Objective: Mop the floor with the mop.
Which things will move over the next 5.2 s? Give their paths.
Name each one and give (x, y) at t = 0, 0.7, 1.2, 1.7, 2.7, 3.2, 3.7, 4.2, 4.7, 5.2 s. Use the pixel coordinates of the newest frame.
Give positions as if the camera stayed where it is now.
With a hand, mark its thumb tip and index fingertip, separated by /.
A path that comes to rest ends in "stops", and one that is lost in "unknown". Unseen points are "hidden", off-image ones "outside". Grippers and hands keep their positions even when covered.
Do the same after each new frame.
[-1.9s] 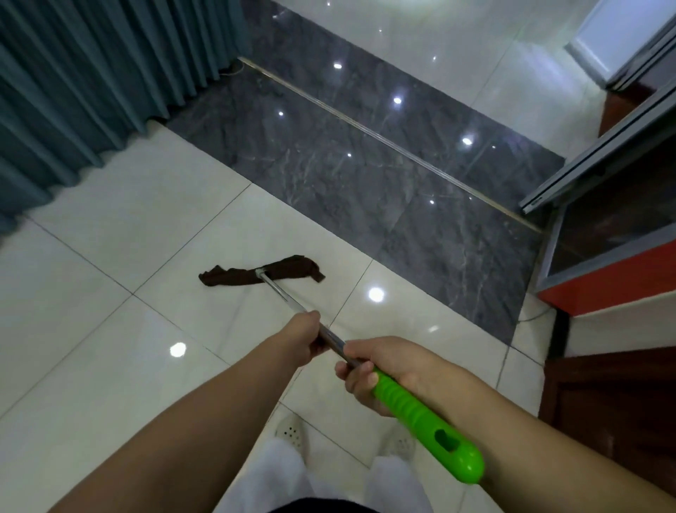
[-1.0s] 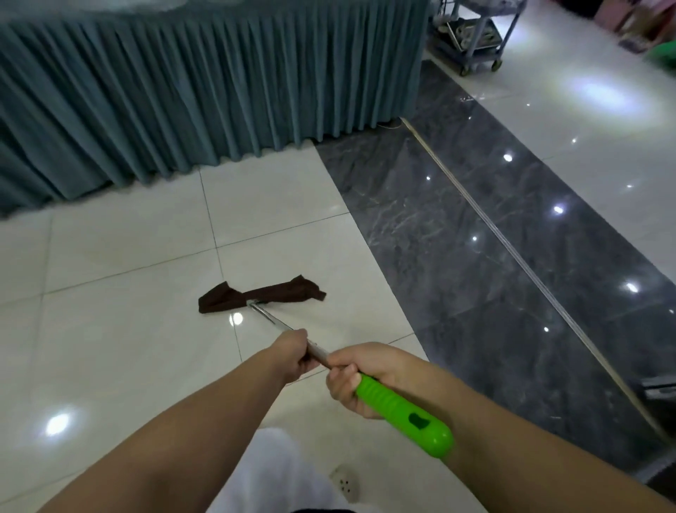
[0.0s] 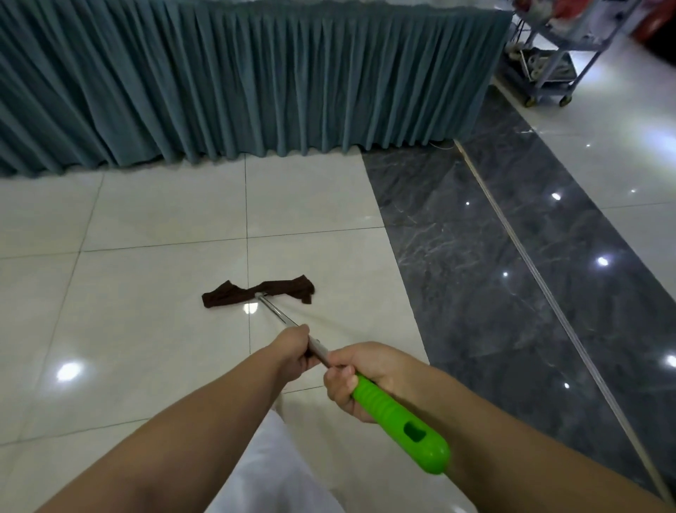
flat mop with green handle and brown cloth: (289, 323) (216, 186) (199, 141) (207, 107) (81, 57) (25, 43) outside outside outside outside
left hand: (307, 328)/(312, 337) (238, 205)/(243, 209) (222, 162)/(226, 161) (228, 125)/(232, 125) (109, 77)/(112, 73) (55, 65)/(58, 59) (5, 49)/(11, 49) outside outside outside
right hand: (324, 369)/(332, 370) (239, 202)/(234, 195) (225, 145)/(223, 137) (243, 98)/(238, 100) (117, 36)/(110, 40) (58, 19)/(54, 17) outside outside outside outside

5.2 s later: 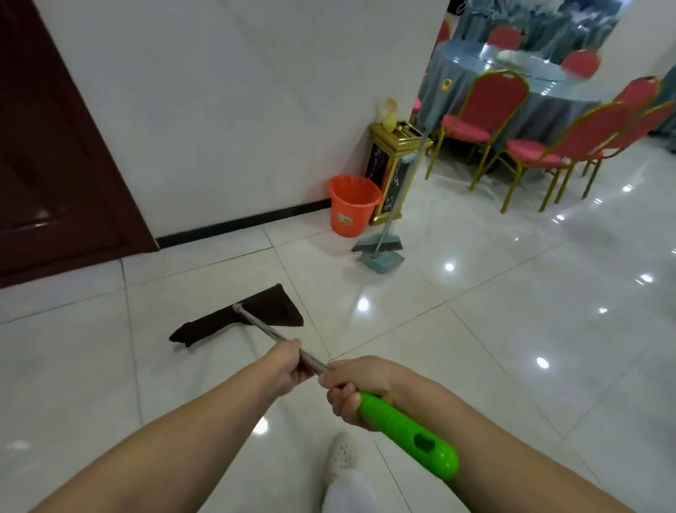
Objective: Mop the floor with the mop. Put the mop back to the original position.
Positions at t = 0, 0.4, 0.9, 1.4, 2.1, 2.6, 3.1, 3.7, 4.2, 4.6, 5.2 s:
flat mop with green handle and brown cloth: (279, 337) (261, 260) (243, 200) (194, 166) (186, 151) (187, 101) (166, 78) (143, 74) (140, 75) (143, 80) (143, 80)
left hand: (298, 342)/(307, 350) (275, 261)/(283, 265) (255, 196)/(259, 206) (201, 162)/(211, 173) (180, 144)/(193, 156) (184, 108)/(192, 105) (170, 77)/(171, 89) (143, 74)/(142, 76) (139, 73)/(139, 73) (143, 55)/(142, 51) (225, 90)/(226, 90)
right hand: (323, 388)/(320, 380) (298, 270)/(298, 262) (269, 189)/(269, 182) (186, 136)/(186, 131) (156, 97)/(155, 106) (173, 60)/(166, 52) (145, 24)/(146, 30) (117, 23)/(123, 32) (113, 25)/(122, 32) (151, 50)/(153, 56) (232, 97)/(231, 99)

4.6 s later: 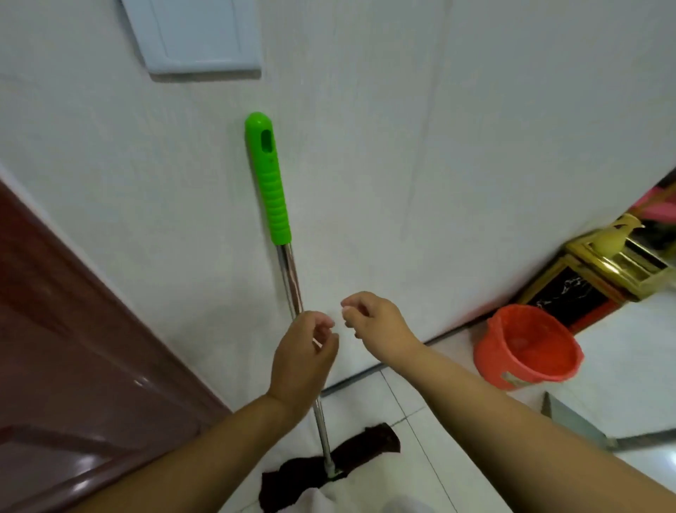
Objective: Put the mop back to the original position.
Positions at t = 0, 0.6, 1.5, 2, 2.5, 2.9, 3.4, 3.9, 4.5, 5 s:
teal broom and dustpan set: (644, 439) (644, 439) (644, 439) (644, 439) (644, 439) (644, 439) (673, 395) (665, 403) (602, 394) (527, 358)
left hand: (333, 331)/(334, 323) (525, 406)/(531, 409) outside outside outside outside outside outside outside outside
right hand: (345, 308)/(340, 304) (550, 433)/(532, 418) outside outside outside outside outside outside outside outside/(674, 343)

